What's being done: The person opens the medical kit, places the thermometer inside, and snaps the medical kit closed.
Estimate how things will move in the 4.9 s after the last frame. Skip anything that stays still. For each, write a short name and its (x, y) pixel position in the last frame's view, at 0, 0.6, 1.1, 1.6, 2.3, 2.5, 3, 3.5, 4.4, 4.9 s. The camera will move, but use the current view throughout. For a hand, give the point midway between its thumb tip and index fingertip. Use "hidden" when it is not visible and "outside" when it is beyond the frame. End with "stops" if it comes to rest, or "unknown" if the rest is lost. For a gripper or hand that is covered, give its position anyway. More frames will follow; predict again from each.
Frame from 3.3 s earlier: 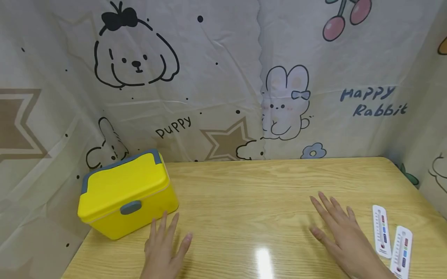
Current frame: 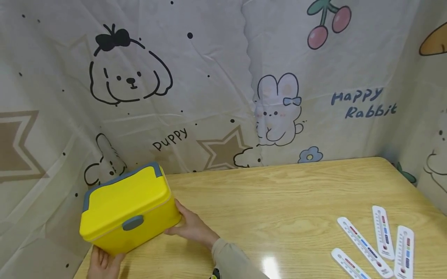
yellow medical kit box: (130, 210) (140, 209) (146, 209) (148, 211) (163, 208) (167, 207) (176, 206) (186, 205) (203, 204) (212, 205)
right hand: (169, 210) (178, 208) unknown

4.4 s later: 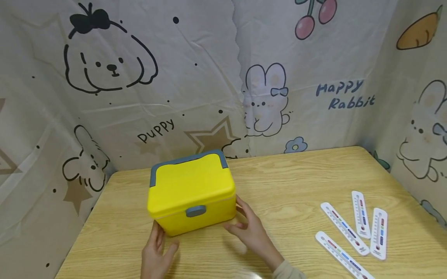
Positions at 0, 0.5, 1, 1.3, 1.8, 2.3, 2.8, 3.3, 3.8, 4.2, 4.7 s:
yellow medical kit box: (192, 195) (201, 195) (211, 196) (217, 196) (224, 197) (234, 200) (246, 202) (252, 206) (254, 210) stops
left hand: (169, 225) (177, 226) (185, 225) (190, 224) unknown
right hand: (229, 206) (238, 209) (247, 212) (253, 213) (259, 216) (269, 221) (279, 225) (285, 227) (288, 232) (293, 231) (302, 190)

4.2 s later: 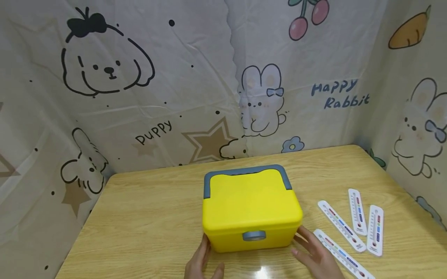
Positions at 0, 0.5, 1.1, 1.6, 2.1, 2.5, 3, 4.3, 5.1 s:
left hand: (216, 241) (215, 247) (214, 246) (217, 251) unknown
right hand: (290, 229) (298, 188) (263, 176) (260, 177) unknown

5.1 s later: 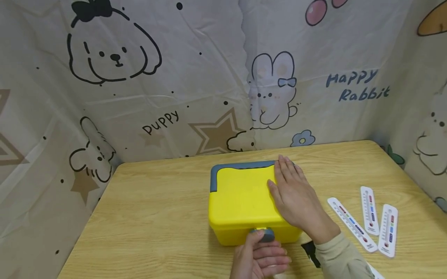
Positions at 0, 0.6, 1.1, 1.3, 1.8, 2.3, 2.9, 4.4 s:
left hand: (270, 234) (273, 238) (270, 233) (270, 231) (270, 231) (271, 246) (204, 230) (216, 227)

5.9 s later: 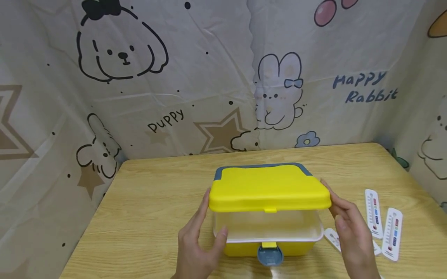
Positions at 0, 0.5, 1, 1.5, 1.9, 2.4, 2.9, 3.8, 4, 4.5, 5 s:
left hand: (217, 207) (214, 184) (215, 170) (221, 170) (222, 169) (223, 169) (222, 170) (220, 174) stops
right hand: (327, 199) (326, 179) (320, 162) (313, 156) (309, 157) (304, 156) (301, 157) (296, 162) (296, 164) stops

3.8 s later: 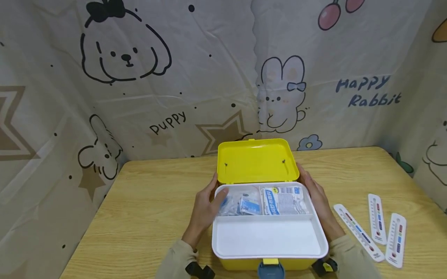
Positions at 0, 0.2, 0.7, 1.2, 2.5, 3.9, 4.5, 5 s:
left hand: (222, 177) (221, 178) (220, 177) (219, 177) (216, 185) (212, 188) (213, 191) (215, 191)
right hand: (299, 166) (298, 168) (298, 169) (298, 170) (302, 177) (310, 195) (329, 243) unknown

